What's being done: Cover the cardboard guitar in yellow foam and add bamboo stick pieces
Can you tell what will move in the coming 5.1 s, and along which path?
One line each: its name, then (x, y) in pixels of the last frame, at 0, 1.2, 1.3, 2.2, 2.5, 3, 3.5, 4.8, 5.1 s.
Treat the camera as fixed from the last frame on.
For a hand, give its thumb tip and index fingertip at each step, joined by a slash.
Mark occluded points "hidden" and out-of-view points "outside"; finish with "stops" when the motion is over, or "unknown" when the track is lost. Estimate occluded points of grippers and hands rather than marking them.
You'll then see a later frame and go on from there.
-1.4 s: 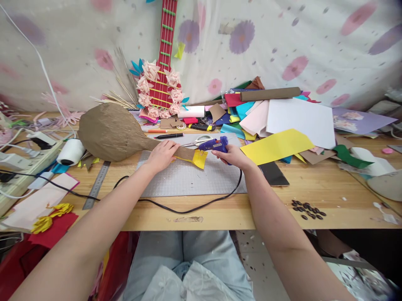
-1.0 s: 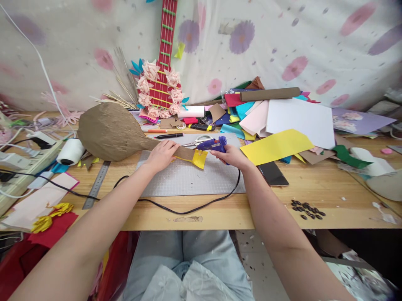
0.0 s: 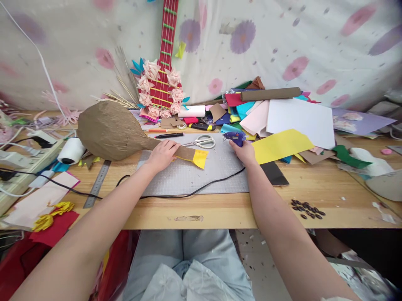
brown paper-covered cardboard guitar: (124, 135) (116, 133) stops
black pen: (170, 135) (170, 135) (172, 135) (188, 137) (188, 134) (192, 138) (193, 139) (201, 131) (200, 136)
left hand: (175, 157)/(181, 146) (163, 160)/(172, 150) stops
right hand: (230, 141)/(235, 144) (180, 137)/(179, 136) (183, 139)/(182, 138) (184, 146)/(185, 142) (183, 147)/(184, 143) (186, 143)/(189, 143) (188, 146)/(190, 145) (196, 139)/(197, 138) (195, 141)/(197, 142)

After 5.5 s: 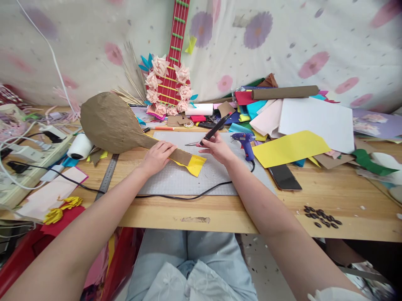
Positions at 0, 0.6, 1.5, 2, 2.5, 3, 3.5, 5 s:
brown paper-covered cardboard guitar: (123, 130) (123, 130) (124, 130) (123, 130) (122, 130) (122, 130) (123, 130) (134, 148)
black pen: (214, 130) (200, 132) (195, 137) (195, 132) (197, 132) (198, 133) (199, 132) (194, 148)
right hand: (202, 141)/(208, 135) (189, 144)/(193, 139) (190, 152)/(192, 144) (185, 148)/(187, 139) (187, 147)/(188, 140) (189, 148)/(190, 140) (190, 148)/(191, 141) (195, 161)/(197, 161)

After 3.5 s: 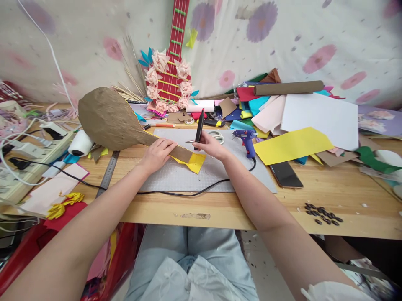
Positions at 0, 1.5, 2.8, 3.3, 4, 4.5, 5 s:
brown paper-covered cardboard guitar: (122, 126) (134, 144) (131, 152) stops
black pen: (200, 128) (194, 144) stops
left hand: (170, 154)/(179, 145) (173, 153)/(173, 144) (177, 154)/(176, 147) (180, 154)/(179, 154) (184, 155)/(182, 155) (187, 157)/(189, 148) (187, 157)/(189, 147)
right hand: (190, 145)/(191, 138) (196, 158)/(198, 158) (203, 151)/(204, 153) (197, 154)/(201, 155) (197, 159)/(198, 156) (197, 161)/(197, 156) (195, 159)/(196, 151)

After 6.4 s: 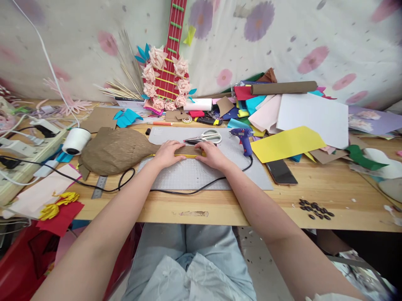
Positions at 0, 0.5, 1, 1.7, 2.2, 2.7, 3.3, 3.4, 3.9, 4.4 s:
right hand: (197, 157)/(195, 150) (197, 160)/(195, 148) (195, 159)/(195, 148) (200, 156)/(197, 149) (205, 156)/(198, 149) (196, 157)/(196, 149) (192, 157)/(193, 146) (188, 156)/(190, 145) (191, 157)/(190, 148) (199, 157)/(198, 148)

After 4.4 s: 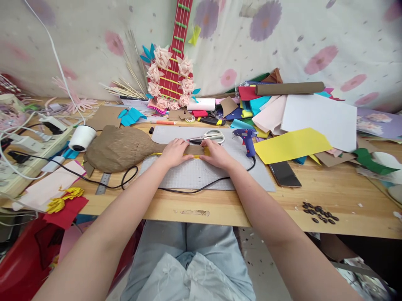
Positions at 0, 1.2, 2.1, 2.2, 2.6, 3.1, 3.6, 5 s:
left hand: (192, 157)/(189, 146) (179, 155)/(178, 146) (174, 151)/(173, 145) (171, 149)/(170, 145) (171, 154)/(170, 147) (171, 154)/(169, 148) (167, 155)/(169, 147) (163, 155)/(167, 145)
right hand: (201, 157)/(200, 147) (199, 157)/(198, 144) (181, 156)/(179, 146) (181, 156)/(180, 146) (174, 156)/(177, 145) (171, 155)/(172, 144) (175, 157)/(173, 139) (182, 155)/(183, 140)

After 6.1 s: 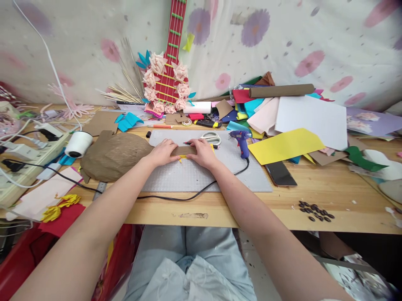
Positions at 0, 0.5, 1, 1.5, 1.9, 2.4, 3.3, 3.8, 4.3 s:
blue hot glue gun: (241, 140) (241, 140) (241, 140) (241, 140) (241, 140) (241, 140) (241, 139) (219, 151) (216, 153)
left hand: (180, 158)/(177, 149) (183, 156)/(179, 148) (183, 159)/(179, 148) (171, 162)/(172, 150) (194, 166)/(194, 151) (186, 163)/(191, 162) (180, 156)/(177, 147) (181, 160)/(176, 147) (180, 161)/(176, 147)
right hand: (188, 156)/(187, 143) (184, 156)/(187, 143) (199, 157)/(196, 139) (212, 144)/(209, 139) (209, 145)/(205, 142) (196, 157)/(195, 152) (234, 145)/(241, 144) (218, 159)/(221, 162) (213, 161)/(214, 160)

